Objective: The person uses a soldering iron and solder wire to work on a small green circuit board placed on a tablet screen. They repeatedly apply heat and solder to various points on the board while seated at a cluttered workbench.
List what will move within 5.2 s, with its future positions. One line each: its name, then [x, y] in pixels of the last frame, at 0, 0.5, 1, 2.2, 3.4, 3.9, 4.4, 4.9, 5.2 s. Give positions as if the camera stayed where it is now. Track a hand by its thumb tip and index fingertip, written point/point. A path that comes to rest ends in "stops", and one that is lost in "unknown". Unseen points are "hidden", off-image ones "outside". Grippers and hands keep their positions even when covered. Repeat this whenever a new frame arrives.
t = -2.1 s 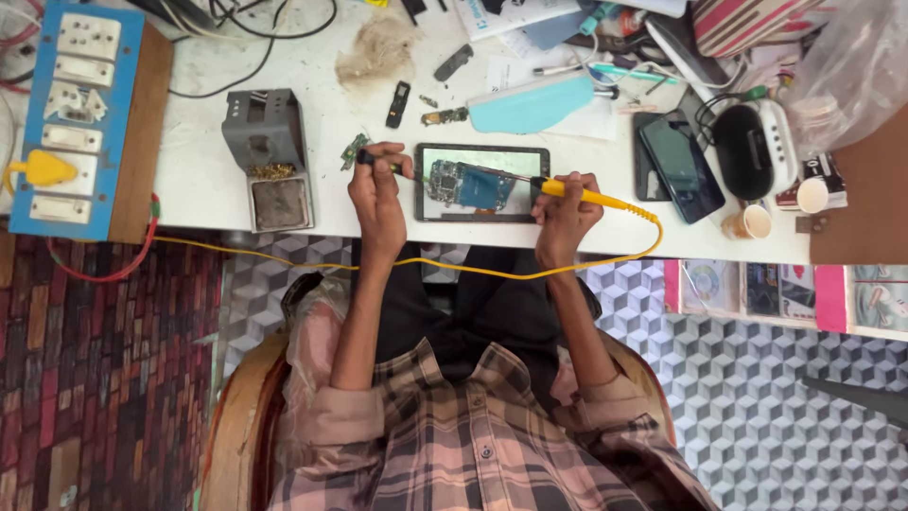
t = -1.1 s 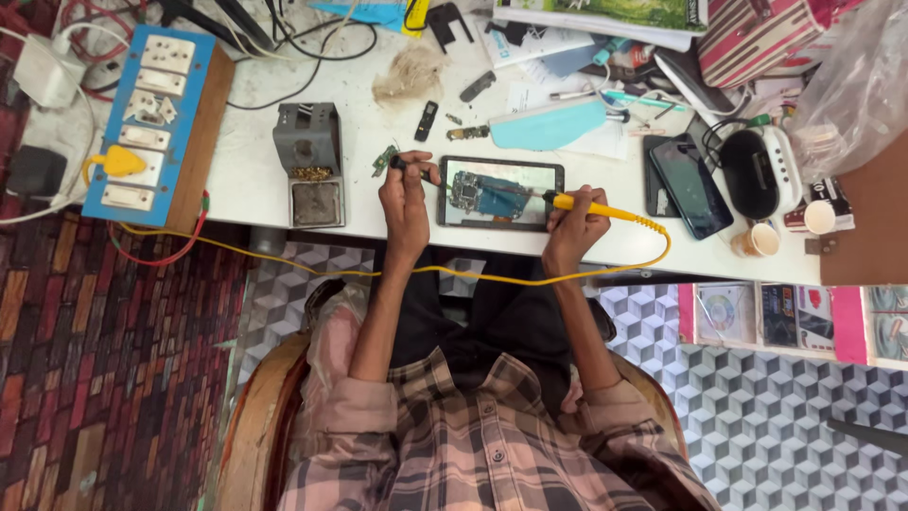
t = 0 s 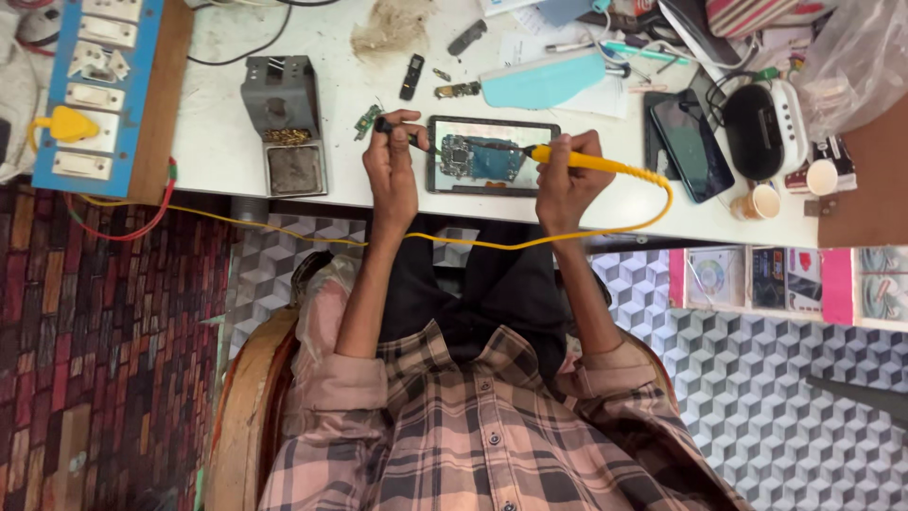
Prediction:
yellow soldering iron: [559, 156] [575, 163] [574, 165] [550, 120] [576, 165] [576, 164] [558, 150] [542, 117] [530, 139]
right hand: [562, 135]/[558, 155] [588, 147]/[572, 159] [586, 144]/[571, 160] [519, 101]/[537, 124] [590, 144]/[571, 160] [590, 146]/[570, 161] [562, 126]/[563, 156] [521, 90]/[547, 136] [516, 106]/[536, 148]

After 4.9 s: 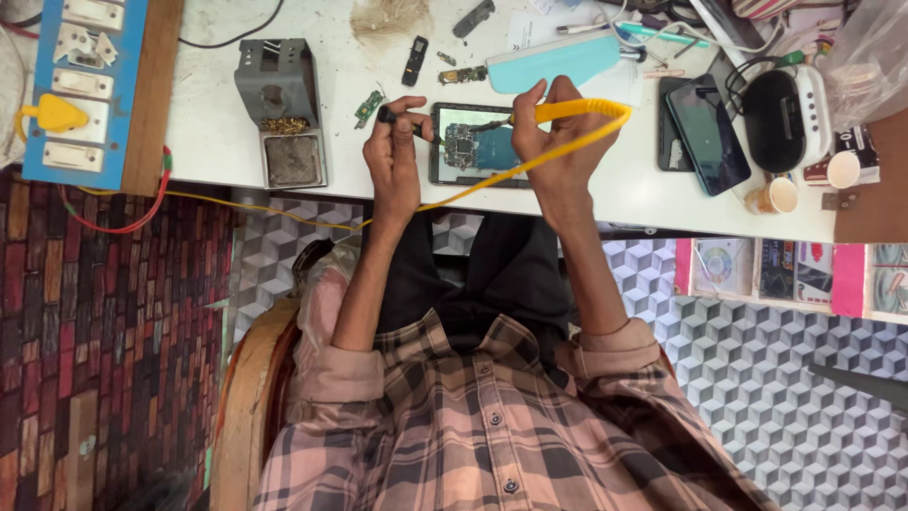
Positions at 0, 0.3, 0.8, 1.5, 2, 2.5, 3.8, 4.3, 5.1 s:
yellow soldering iron: [550, 111] [537, 134] [561, 162] [592, 153] [589, 154] [585, 151] [585, 154] [566, 135] [533, 122]
left hand: [405, 114]/[424, 101] [404, 117]/[423, 102] [406, 124]/[425, 108] [403, 117]/[421, 100] [400, 112]/[419, 99] [400, 117]/[415, 103] [404, 121]/[419, 115] [405, 120]/[421, 108] [411, 121]/[426, 119]
right hand: [530, 82]/[556, 131] [524, 99]/[543, 144] [547, 141]/[550, 156] [613, 134]/[586, 145] [605, 135]/[588, 145] [599, 134]/[583, 147] [595, 137]/[577, 148] [564, 112]/[565, 133] [524, 90]/[534, 137]

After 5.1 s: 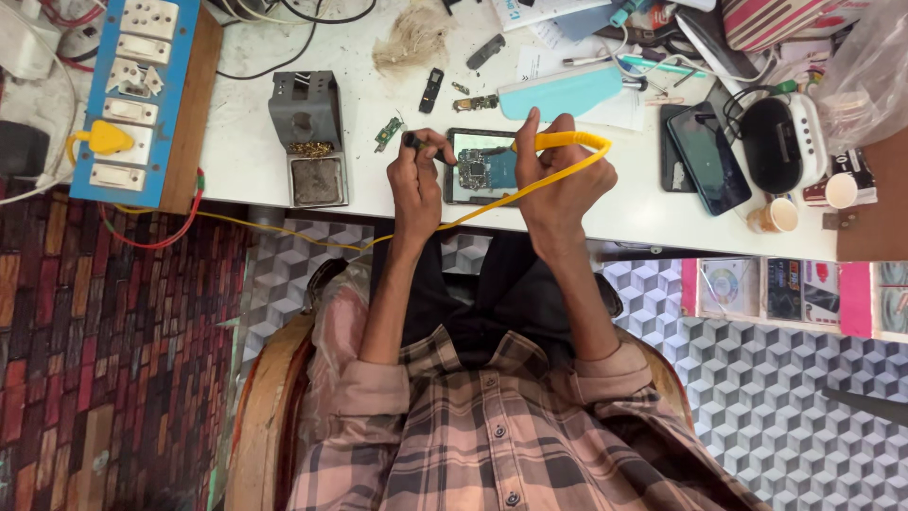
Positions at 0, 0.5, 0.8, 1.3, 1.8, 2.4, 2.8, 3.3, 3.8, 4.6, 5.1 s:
yellow soldering iron: [539, 141] [547, 140] [557, 152] [598, 182] [596, 176] [597, 170] [606, 158] [601, 162] [599, 179] [606, 166] [597, 179]
left hand: [427, 142]/[440, 141] [427, 144]/[437, 152] [426, 144]/[441, 152] [423, 143]/[434, 149] [416, 139]/[431, 146] [427, 130]/[442, 138] [434, 132]/[447, 141] [416, 138]/[436, 143] [422, 139]/[440, 140] [410, 131]/[429, 136] [419, 129]/[433, 136]
right hand: [531, 112]/[541, 154] [536, 111]/[548, 149] [550, 129]/[558, 158] [615, 164]/[596, 176] [616, 169]/[596, 165] [614, 164]/[596, 161] [612, 160]/[602, 147] [619, 159]/[599, 156] [618, 165]/[597, 177] [626, 159]/[598, 165] [613, 162]/[597, 175]

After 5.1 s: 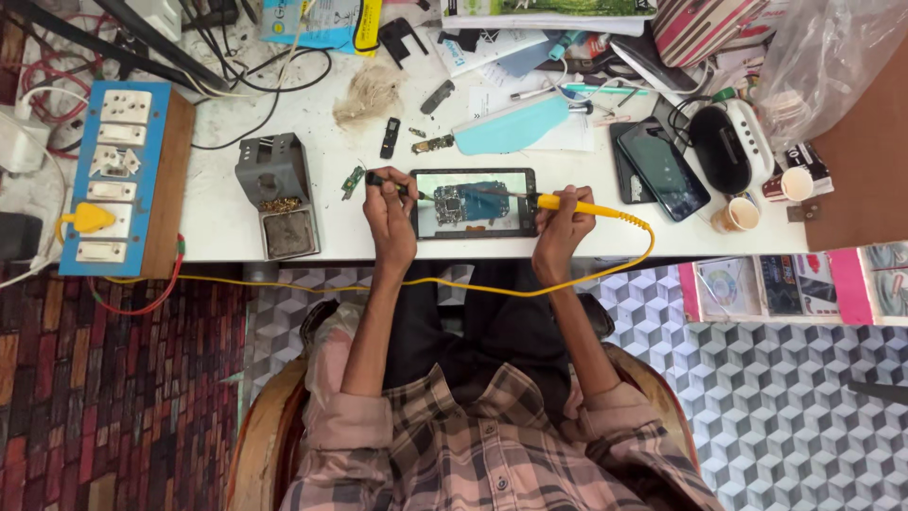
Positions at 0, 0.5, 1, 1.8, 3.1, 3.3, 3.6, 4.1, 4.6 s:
yellow soldering iron: [560, 204] [557, 210] [566, 205] [560, 207] [513, 175] [515, 166] [568, 196] [564, 205] [562, 207]
right hand: [572, 187]/[560, 201] [567, 194]/[557, 206] [577, 190]/[565, 203] [570, 191]/[557, 204] [489, 160]/[511, 178] [502, 157]/[511, 170] [584, 179]/[570, 195] [574, 187]/[564, 201] [572, 190]/[564, 205]

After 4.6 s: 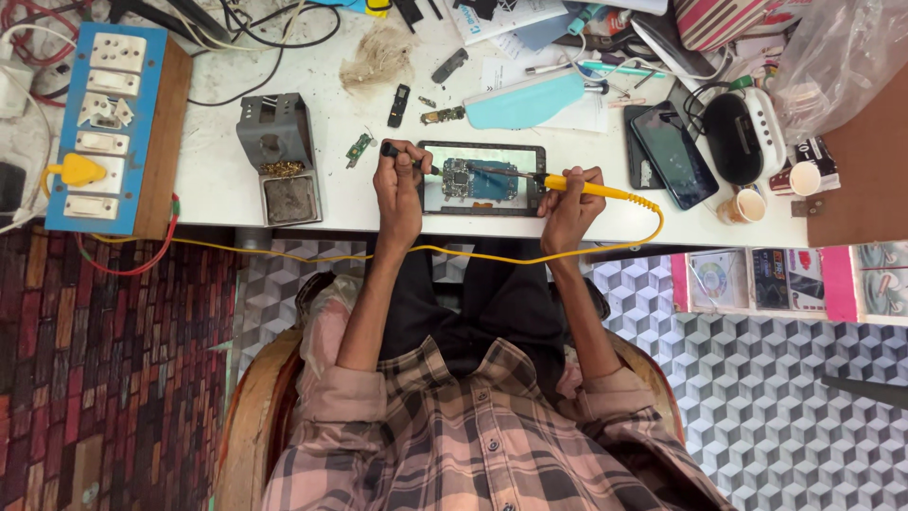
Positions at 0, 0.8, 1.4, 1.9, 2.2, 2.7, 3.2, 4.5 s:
yellow soldering iron: [567, 185] [531, 156] [598, 170] [575, 178] [570, 179] [570, 180] [570, 178] [566, 185]
right hand: [579, 167]/[570, 182] [506, 138]/[529, 167] [625, 159]/[600, 167] [594, 162]/[576, 177] [587, 163]/[571, 177] [587, 162]/[571, 178] [586, 164]/[569, 177] [582, 169]/[569, 183]

